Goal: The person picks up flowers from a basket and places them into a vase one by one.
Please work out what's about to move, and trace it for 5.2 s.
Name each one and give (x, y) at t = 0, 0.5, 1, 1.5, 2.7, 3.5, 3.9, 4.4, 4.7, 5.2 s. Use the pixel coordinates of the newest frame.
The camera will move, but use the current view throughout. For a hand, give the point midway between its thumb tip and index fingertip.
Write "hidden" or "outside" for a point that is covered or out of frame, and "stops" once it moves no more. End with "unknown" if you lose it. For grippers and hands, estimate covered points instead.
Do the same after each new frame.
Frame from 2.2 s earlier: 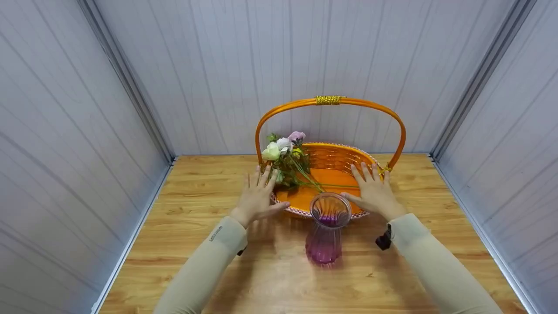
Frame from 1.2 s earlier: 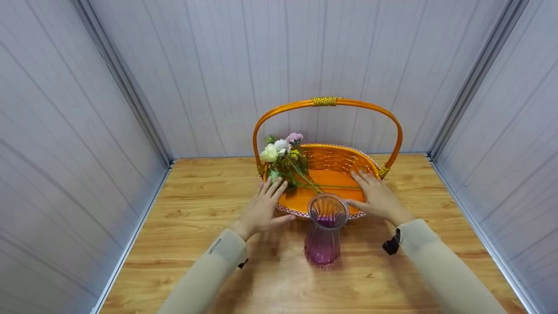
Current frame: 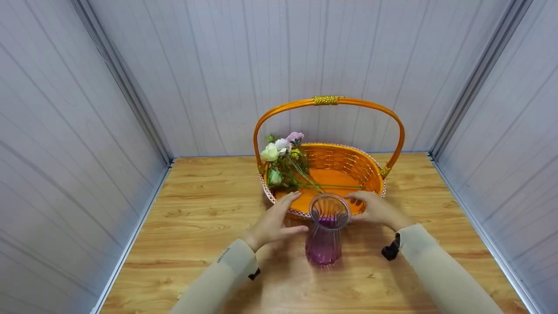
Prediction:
purple glass vase: (326, 232) (326, 232) (326, 232) (326, 232) (326, 231) (326, 232) (319, 233) (302, 232) (292, 229) (281, 229)
left hand: (302, 208) (307, 214) (311, 218) (317, 225) (321, 236) (320, 238) (313, 239) (297, 237) (288, 234) (277, 230)
right hand: (342, 208) (341, 214) (343, 219) stops

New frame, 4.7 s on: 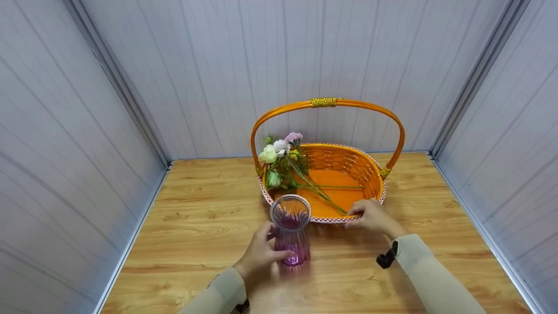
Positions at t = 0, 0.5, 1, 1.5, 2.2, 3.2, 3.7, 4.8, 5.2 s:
purple glass vase: (291, 233) (280, 233) (267, 232) (260, 231) stops
left hand: (287, 238) (276, 234) (264, 232) (255, 231) stops
right hand: (343, 222) (343, 222) (343, 221) (343, 221) (342, 222) (343, 221) (336, 207) (319, 189) (319, 190)

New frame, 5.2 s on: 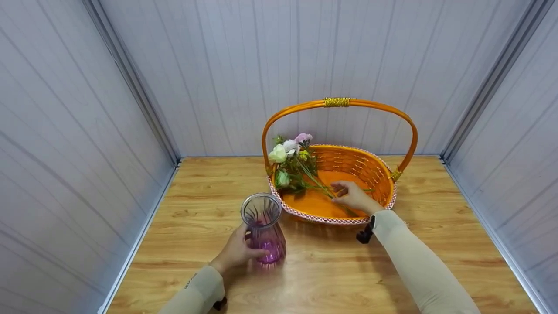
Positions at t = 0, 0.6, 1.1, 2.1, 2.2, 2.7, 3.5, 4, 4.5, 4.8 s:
white flower with bud on a long stem: (305, 169) (305, 169) (306, 168) (312, 161) (313, 158) (319, 153) (323, 148) (328, 149) (341, 160) (340, 162)
right hand: (328, 191) (327, 194) (327, 192) (334, 183) (335, 181) (338, 176) (336, 174) (332, 176) (328, 186) (325, 189)

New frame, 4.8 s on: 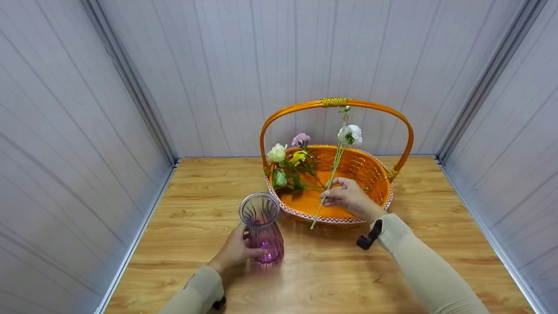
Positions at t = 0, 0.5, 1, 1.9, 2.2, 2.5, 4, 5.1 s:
white flower with bud on a long stem: (337, 161) (351, 165) (353, 174) (363, 174) (356, 166) (344, 161) (344, 140) (295, 144)
right hand: (323, 189) (320, 195) (317, 206) (321, 208) (320, 209) (319, 206) (309, 165) (280, 179)

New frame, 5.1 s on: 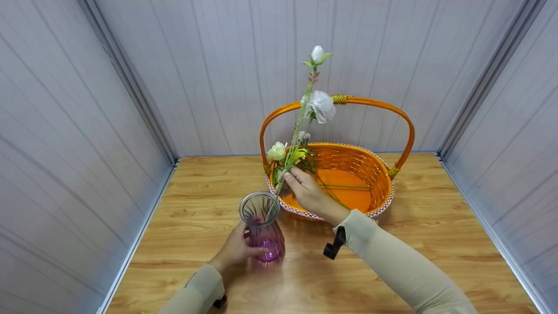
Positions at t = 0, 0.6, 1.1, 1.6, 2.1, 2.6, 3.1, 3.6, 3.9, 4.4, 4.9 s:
white flower with bud on a long stem: (295, 142) (263, 150) (258, 161) (245, 183) (250, 177) stops
right hand: (280, 177) (262, 185) (259, 190) (257, 198) (270, 192) (283, 190) (295, 188) (304, 189) (311, 188) (322, 187) (331, 186)

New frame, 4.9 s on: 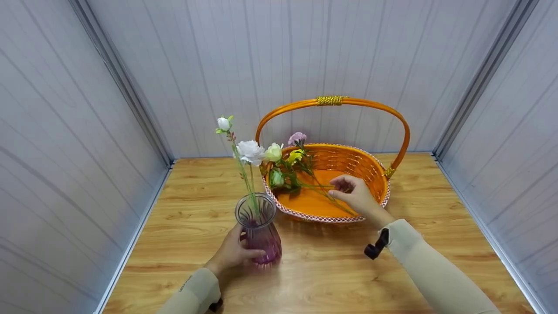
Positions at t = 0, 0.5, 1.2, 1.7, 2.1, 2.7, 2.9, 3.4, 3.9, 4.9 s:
pink carnation: (307, 162) (307, 162) (307, 162) (307, 162) (307, 162) (307, 162) (307, 161) (312, 162) (318, 159) (322, 150)
right hand: (327, 187) (326, 179) (322, 176) (318, 179) (317, 182) (314, 188) (314, 189) (323, 185) (329, 177) (333, 171)

